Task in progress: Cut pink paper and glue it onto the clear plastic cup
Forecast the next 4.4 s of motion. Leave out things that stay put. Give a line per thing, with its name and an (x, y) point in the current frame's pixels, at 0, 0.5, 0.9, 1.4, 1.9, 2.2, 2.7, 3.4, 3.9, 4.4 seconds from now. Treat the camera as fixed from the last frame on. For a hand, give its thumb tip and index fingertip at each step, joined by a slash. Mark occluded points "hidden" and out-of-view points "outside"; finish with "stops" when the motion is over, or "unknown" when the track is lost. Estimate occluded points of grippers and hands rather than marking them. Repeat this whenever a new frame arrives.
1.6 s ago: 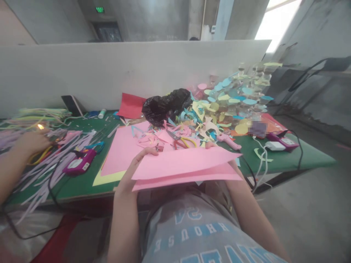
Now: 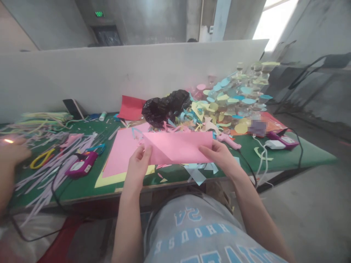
pink paper sheet: (180, 148) (178, 149) (180, 149) (180, 149) (180, 149) (181, 146) (197, 135) (200, 137) (203, 134) (190, 135)
left hand: (152, 145)/(154, 147) (156, 150)/(155, 152) (158, 151)/(156, 152) (157, 149)/(155, 152) (157, 150)/(156, 153) (151, 147)/(152, 152) (162, 146)/(161, 157) (171, 148)/(170, 151) (178, 153)/(175, 161) (168, 153)/(163, 160)
right hand: (199, 147)/(196, 145) (199, 146)/(197, 147) (204, 143)/(199, 143) (204, 139)/(200, 143) (204, 141)/(203, 147) (214, 134)/(202, 138) (164, 175)/(166, 169) (174, 161)/(181, 170) (177, 158)/(184, 167) (209, 140)/(214, 152)

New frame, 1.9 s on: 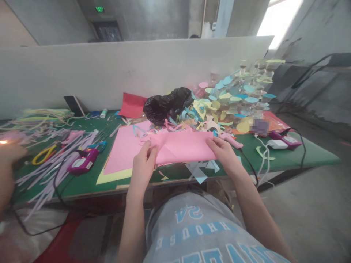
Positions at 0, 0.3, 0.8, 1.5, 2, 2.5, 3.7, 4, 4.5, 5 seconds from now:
pink paper sheet: (182, 147) (182, 144) (199, 133) (202, 135) (205, 132) (191, 134) (189, 148) (193, 146) (197, 145) (192, 135)
left hand: (158, 148)/(157, 151) (152, 145)/(153, 150) (164, 144)/(162, 155) (172, 146)/(171, 150) (179, 151)/(176, 159) (169, 151)/(164, 158) (165, 153)/(169, 153) (173, 159)/(174, 151) (189, 166)/(184, 146) (170, 153)/(172, 145)
right hand: (205, 139)/(205, 146) (216, 132)/(204, 137) (165, 173)/(167, 167) (175, 159)/(182, 169) (179, 156)/(185, 166) (210, 138)/(215, 151) (193, 142)/(185, 156) (189, 147)/(193, 158) (192, 147)/(206, 159) (188, 150)/(203, 162)

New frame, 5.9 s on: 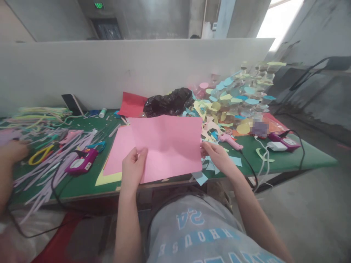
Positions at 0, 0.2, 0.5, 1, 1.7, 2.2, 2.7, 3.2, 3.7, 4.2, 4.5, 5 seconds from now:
pink paper sheet: (167, 148) (145, 141) (143, 140) (133, 135) (125, 129) (122, 127) (114, 126) (126, 125) (134, 126) (134, 128) (133, 138) (136, 136)
red and yellow scissors: (176, 136) (176, 136) (181, 143) (180, 142) (184, 158) (181, 170) (182, 167) (182, 168) (183, 166) (181, 169) stops
left hand: (146, 149)/(146, 153) (126, 150)/(126, 158) (125, 150)/(127, 153) (117, 149)/(119, 148) (115, 150)/(115, 148) (113, 150)/(111, 147) (106, 151)/(102, 147) (116, 149)/(115, 146) (122, 147)/(121, 144) (122, 146)/(121, 143) (124, 144)/(123, 141) (126, 144)/(126, 141)
right hand: (201, 143)/(197, 150) (195, 141)/(195, 140) (183, 145)/(185, 143) (180, 142)/(187, 149) (187, 158)/(186, 165) (175, 175)/(184, 171) (177, 174)/(186, 172) (177, 173)/(186, 174) (178, 170)/(185, 172) (173, 174)/(185, 174) (170, 170)/(179, 172) (171, 175)/(182, 175)

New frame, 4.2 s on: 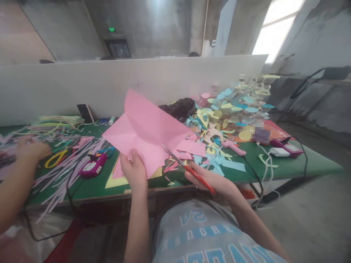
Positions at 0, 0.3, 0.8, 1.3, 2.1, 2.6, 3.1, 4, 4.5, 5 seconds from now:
pink paper sheet: (145, 134) (144, 143) (147, 141) (151, 143) (163, 138) (167, 140) (170, 143) (175, 147) (179, 151) (177, 154)
red and yellow scissors: (189, 169) (189, 171) (187, 170) (184, 169) (185, 167) (186, 166) (187, 164) (191, 160) (192, 159) (194, 158)
left hand: (134, 150)/(133, 147) (136, 148)/(135, 145) (139, 147)/(138, 145) (142, 149)/(141, 151) (148, 149)/(146, 151) (151, 150)/(147, 158) (155, 150)/(154, 154) (164, 151)/(161, 147) (169, 154)/(167, 151) (168, 157)/(166, 152)
right hand: (181, 176)/(191, 177) (178, 171)/(186, 175) (179, 176)/(189, 177) (177, 176)/(183, 175) (176, 168)/(180, 172) (177, 166)/(181, 172) unknown

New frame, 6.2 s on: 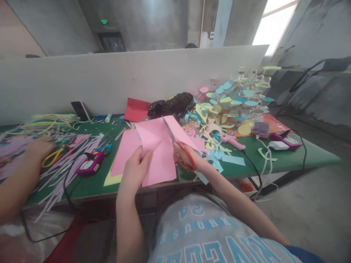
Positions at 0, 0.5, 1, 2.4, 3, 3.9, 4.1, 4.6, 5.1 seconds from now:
pink paper sheet: (157, 150) (134, 151) (147, 149) (167, 147) (148, 136) (155, 131) (160, 129) (172, 131) (173, 130)
red and yellow scissors: hidden (172, 154) (171, 151) (180, 157) (172, 150) (193, 158) (194, 162) stops
left hand: (153, 152)/(150, 158) (130, 155)/(129, 156) (145, 151)/(145, 149) (156, 152)/(153, 158) (149, 148)/(146, 149) (157, 144)/(155, 149) (160, 144)/(159, 147) (167, 146)/(165, 149) (167, 145)/(165, 150)

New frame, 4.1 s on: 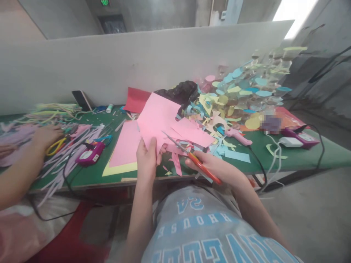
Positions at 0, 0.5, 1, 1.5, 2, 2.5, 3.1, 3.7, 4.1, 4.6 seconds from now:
pink paper sheet: (157, 121) (169, 123) (171, 121) (174, 125) (176, 126) (177, 133) (178, 135) (152, 144) (144, 142) (153, 142)
red and yellow scissors: (192, 157) (194, 156) (195, 156) (193, 158) (192, 157) (190, 157) (187, 157) (169, 148) (167, 150) (170, 157)
left hand: (156, 136)/(155, 140) (163, 139)/(161, 142) (163, 138)/(161, 143) (166, 141)/(165, 144) (167, 141)/(166, 142) (171, 144)/(170, 145) (173, 145)/(171, 147) (157, 144)/(155, 149) (158, 148)/(150, 145) (163, 149)/(156, 144)
right hand: (184, 164)/(194, 166) (187, 165)/(194, 168) (187, 161)/(195, 170) (185, 161)/(195, 173) (184, 159)/(189, 172) (183, 159)/(189, 172) (179, 155)/(186, 172) (161, 149)/(172, 163) (164, 150)/(171, 155) (166, 139)/(165, 144)

